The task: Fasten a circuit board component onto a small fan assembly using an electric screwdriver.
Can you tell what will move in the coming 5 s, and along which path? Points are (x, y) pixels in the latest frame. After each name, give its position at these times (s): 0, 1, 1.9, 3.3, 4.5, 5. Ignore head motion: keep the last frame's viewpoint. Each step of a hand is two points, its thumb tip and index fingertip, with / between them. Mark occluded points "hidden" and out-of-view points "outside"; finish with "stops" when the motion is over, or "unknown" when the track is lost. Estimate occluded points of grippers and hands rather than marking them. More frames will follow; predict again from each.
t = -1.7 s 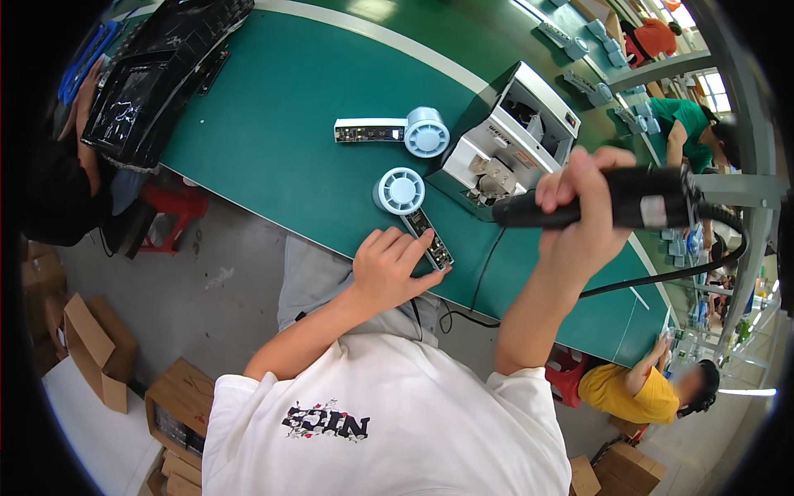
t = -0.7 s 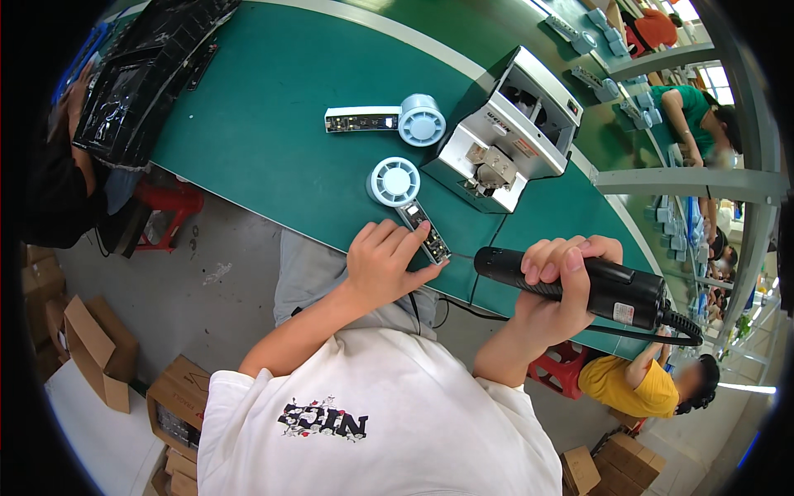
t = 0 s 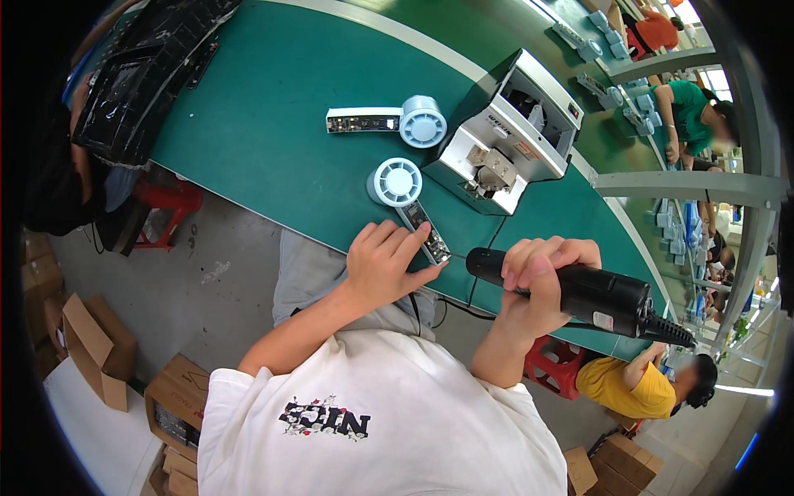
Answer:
black electric screwdriver: (564, 285) (578, 222) (536, 208) (509, 217) (676, 223) (678, 206)
light blue handheld fan: (407, 205) (408, 205) (409, 206) (411, 206) (395, 214) (351, 86)
left hand: (435, 259)/(425, 229) (438, 259)/(428, 228) (438, 261)/(427, 229) (438, 263)/(427, 230) (421, 248)/(413, 227) (341, 131)/(324, 110)
right hand: (537, 254)/(560, 257) (564, 167)/(579, 165) (489, 157)/(516, 155) (435, 186)/(474, 172) (720, 223)/(716, 208) (702, 186)/(698, 179)

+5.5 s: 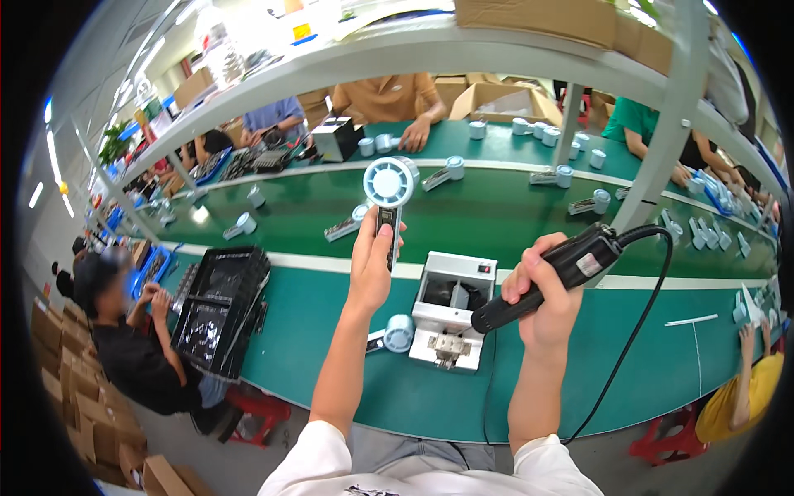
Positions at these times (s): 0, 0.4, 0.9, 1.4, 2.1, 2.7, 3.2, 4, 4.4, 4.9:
black electric screwdriver: (548, 278) (541, 275) (526, 281) (520, 281) (527, 281) (526, 280) (526, 281) (521, 286) stops
light blue handheld fan: (388, 208) (414, 209) (416, 215) (425, 219) (438, 226) (441, 229) (442, 231) (441, 234) (445, 237) (447, 237)
left hand: (384, 227)/(389, 203) (410, 235)/(394, 195) (407, 239)/(394, 198) unknown
right hand: (528, 254)/(538, 253) (524, 254)/(531, 253) (528, 250)/(523, 255) (523, 248)/(521, 256) (538, 245)/(527, 242) (532, 250)/(525, 234) (539, 249)/(524, 233) (527, 257)/(519, 235) stops

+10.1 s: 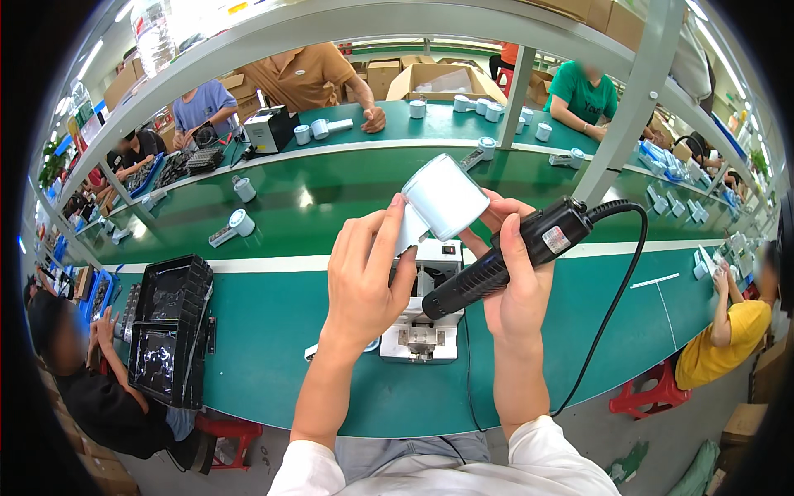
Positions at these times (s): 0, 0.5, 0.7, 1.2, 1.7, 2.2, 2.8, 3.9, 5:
black electric screwdriver: (509, 257) (508, 257) (508, 257) (516, 256) (520, 254) (481, 241) (495, 286) (507, 293) (507, 309)
light blue handheld fan: (421, 215) (421, 214) (420, 215) (417, 214) (423, 220) (403, 225) (399, 217) (420, 223) (464, 240)
left hand: (403, 249)/(400, 198) (403, 249)/(401, 198) (403, 250)/(400, 198) (401, 249)/(396, 197) (405, 252)/(399, 203) (395, 257)/(367, 212) (382, 259)/(366, 209) (400, 264)/(393, 218) (432, 280)/(434, 238)

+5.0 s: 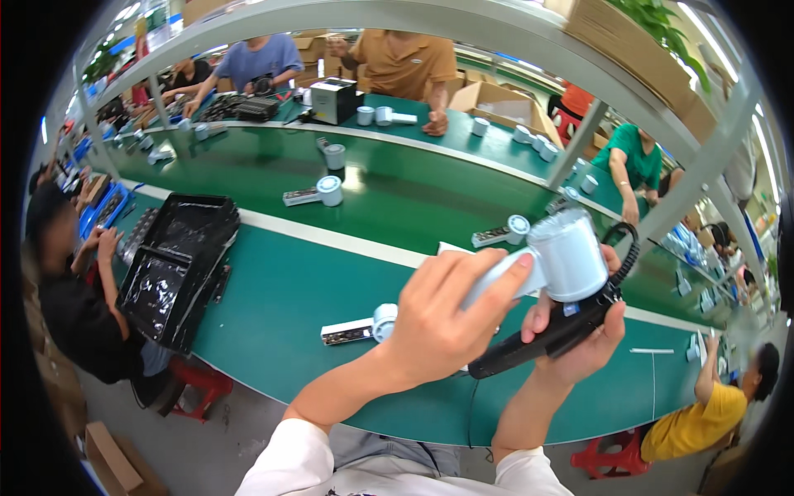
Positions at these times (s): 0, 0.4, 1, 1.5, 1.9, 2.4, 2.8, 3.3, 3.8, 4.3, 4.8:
light blue handheld fan: (540, 268) (544, 270) (541, 266) (541, 264) (532, 265) (527, 264) (524, 263) (531, 267) stops
right hand: (630, 303)/(599, 247) (632, 301)/(605, 245) (630, 294)/(604, 244) (628, 297)/(605, 243) (625, 303)/(593, 246) (621, 303)/(592, 245) (621, 302)/(590, 244) (627, 300)/(590, 245) (623, 291)/(586, 271) (605, 293)/(588, 271) (603, 301)/(601, 274)

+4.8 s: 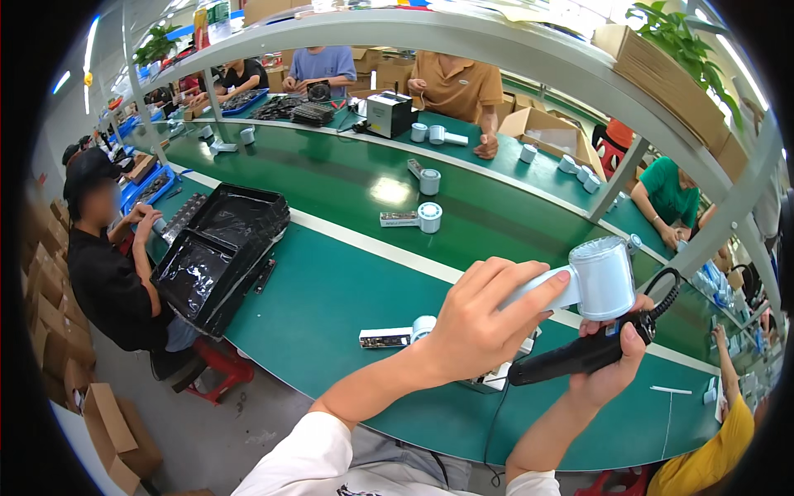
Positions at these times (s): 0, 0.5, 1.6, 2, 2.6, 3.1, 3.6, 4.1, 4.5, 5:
right hand: (632, 327)/(633, 302) (620, 330)/(625, 281) (662, 325)/(631, 277) (662, 322)/(626, 285) (660, 320)/(616, 289) (663, 319)/(616, 291) (662, 318)/(619, 303) (662, 315)/(622, 303) stops

